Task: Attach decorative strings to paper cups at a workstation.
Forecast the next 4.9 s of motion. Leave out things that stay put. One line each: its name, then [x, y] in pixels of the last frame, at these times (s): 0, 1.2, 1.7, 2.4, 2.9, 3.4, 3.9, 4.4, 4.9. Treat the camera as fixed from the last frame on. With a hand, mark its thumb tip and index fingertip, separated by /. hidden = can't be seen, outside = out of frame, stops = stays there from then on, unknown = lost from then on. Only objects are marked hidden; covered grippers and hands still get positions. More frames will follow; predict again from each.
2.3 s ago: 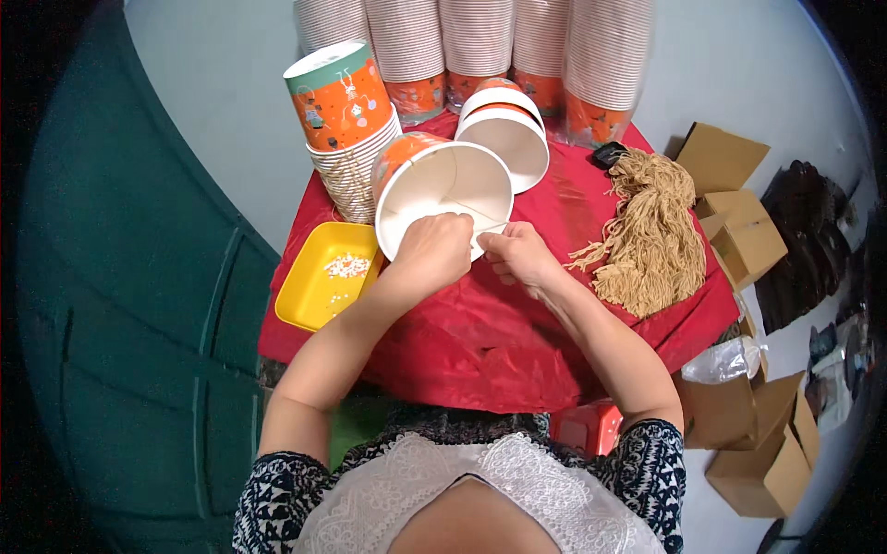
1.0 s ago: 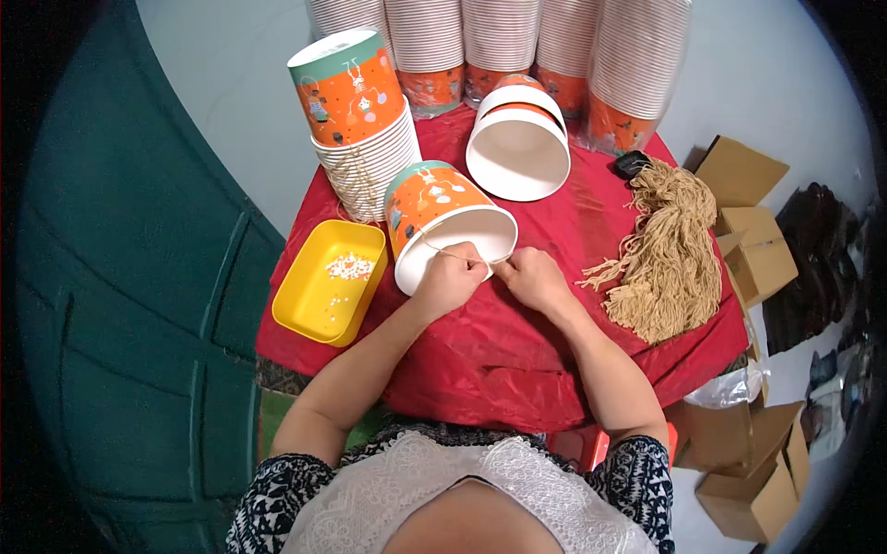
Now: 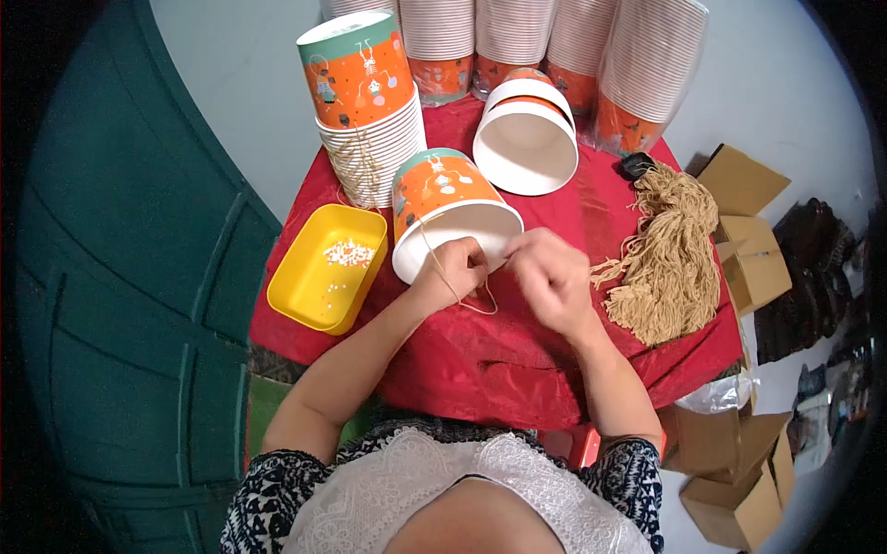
right hand: [518, 264]/[518, 268] [497, 269]/[497, 263] [493, 275]/[493, 285] [494, 276]/[494, 266] [490, 273]/[495, 268] [493, 270]/[497, 265] [496, 258]/[498, 253] [493, 261]/[490, 252] [494, 262]/[497, 259]

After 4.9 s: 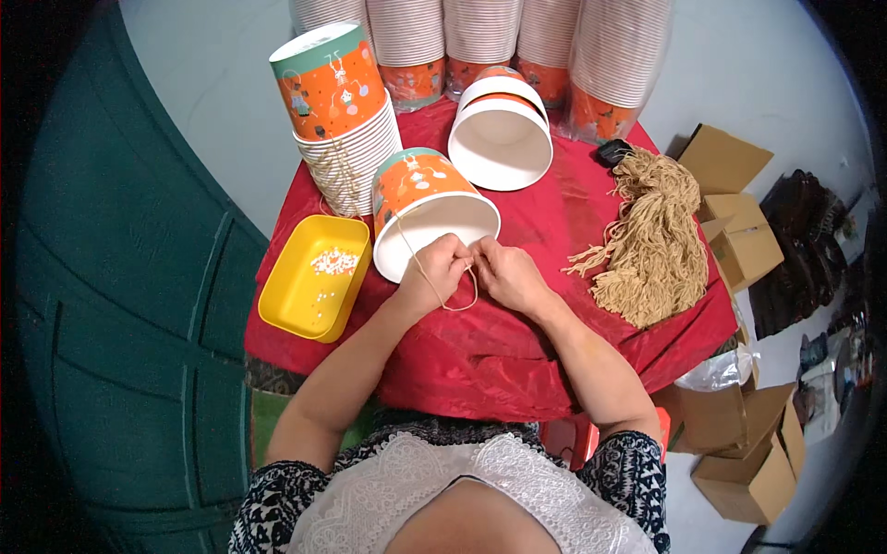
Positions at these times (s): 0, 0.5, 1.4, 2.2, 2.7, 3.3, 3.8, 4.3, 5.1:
tan string: [443, 303] [445, 295] [448, 288] [454, 284] [450, 288] [449, 285] [452, 254] [450, 258] [455, 250]
right hand: [476, 259]/[480, 255] [484, 276]/[479, 263] [482, 272]/[483, 266] [492, 275]/[488, 270] [490, 268]/[487, 266] [482, 288]/[472, 278] [487, 271]/[509, 279] [488, 270]/[491, 267] [485, 267]/[484, 271]

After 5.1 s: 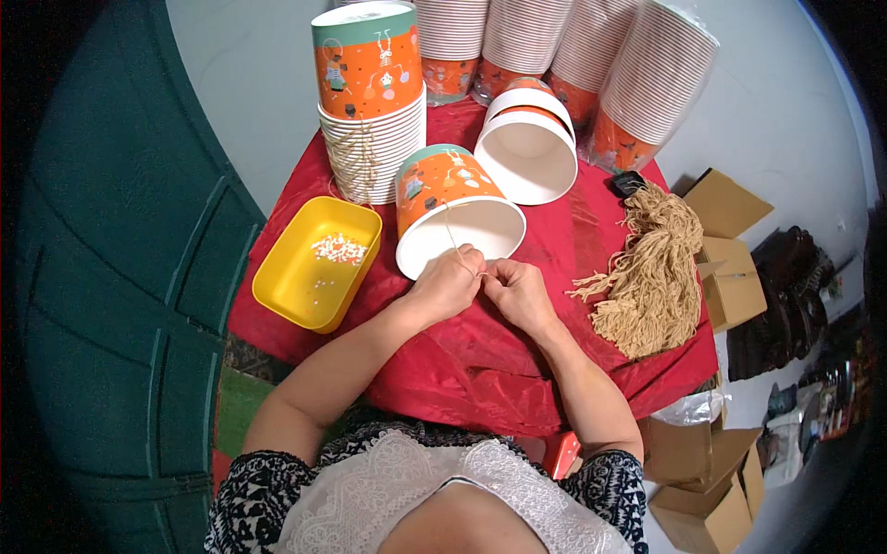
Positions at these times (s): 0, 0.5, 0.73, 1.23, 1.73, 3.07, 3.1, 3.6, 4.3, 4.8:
orange and green paper cup: [457, 211] [438, 211] [444, 212] stops
tan string: [462, 256] [467, 282] [455, 272] [460, 272] [455, 265] stops
right hand: [489, 277]/[488, 281] [519, 250]/[528, 267] [494, 266]/[504, 261] [493, 274]/[492, 259] [488, 279]/[491, 263] [477, 267]/[483, 267] [477, 267]/[483, 266] [478, 267]/[483, 264] [475, 272]/[477, 267] [478, 270]/[477, 272]

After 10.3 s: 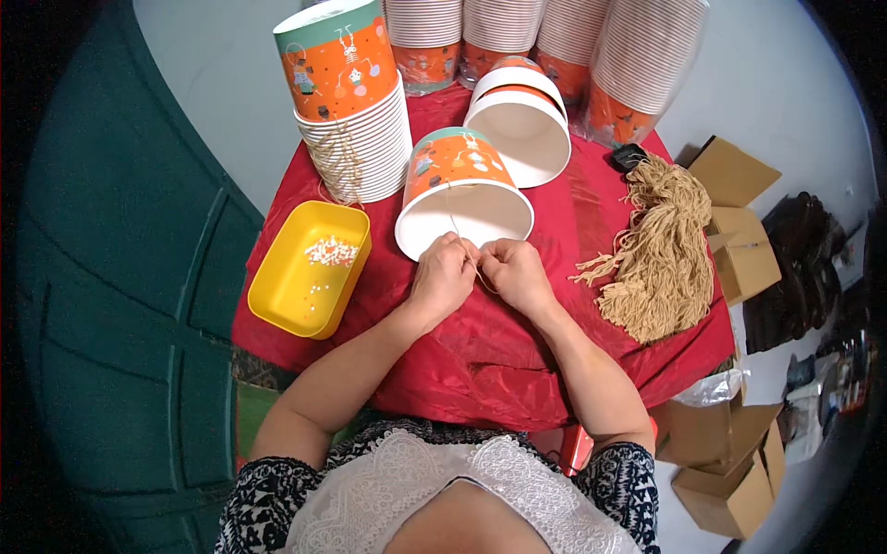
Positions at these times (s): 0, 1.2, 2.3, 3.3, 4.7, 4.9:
right hand: [486, 258]/[482, 266] [480, 261]/[485, 254] [485, 263]/[481, 266] [482, 262]/[481, 265] [499, 265]/[503, 267] [500, 264]/[505, 265]

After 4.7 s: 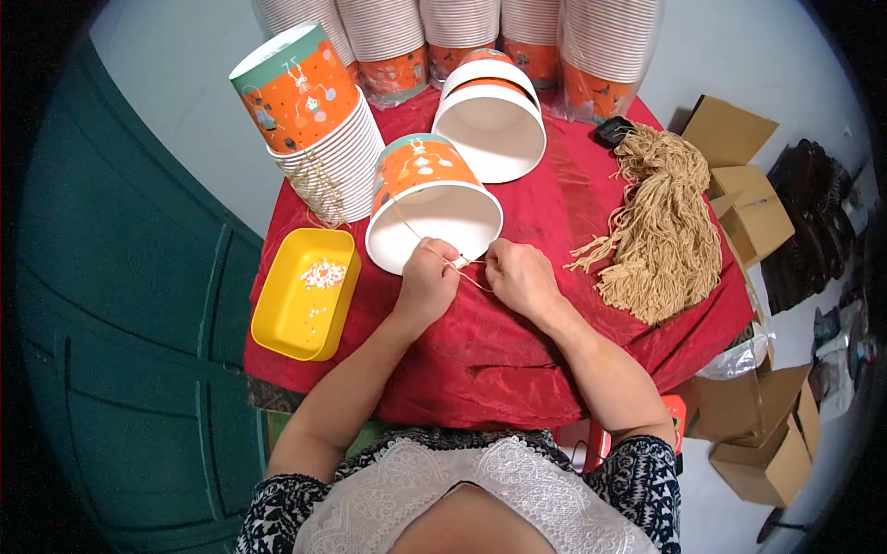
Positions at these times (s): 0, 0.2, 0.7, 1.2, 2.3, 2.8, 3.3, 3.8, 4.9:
orange and green paper cup: [432, 202] [435, 203] [436, 202] [432, 200] [436, 200] [435, 200] [442, 200] [441, 197] [440, 183]
tan string: [452, 267] [455, 265] [462, 268] [471, 263] [468, 266] [463, 255] [466, 260] [476, 272] [475, 276]
left hand: [451, 265]/[450, 260] [457, 271]/[458, 262] [458, 268]/[456, 273] [448, 272]/[446, 274] [453, 268]/[462, 259] [472, 265]/[466, 256] [467, 262]/[463, 259] [461, 263]/[459, 262] [353, 164]/[343, 134]
right hand: [494, 264]/[499, 266] [494, 263]/[500, 264] [490, 263]/[495, 267] [507, 256]/[512, 256] [497, 265]/[499, 268] [489, 264]/[493, 265] [489, 267]/[493, 270] [487, 252]/[507, 259] [509, 210]/[496, 228]

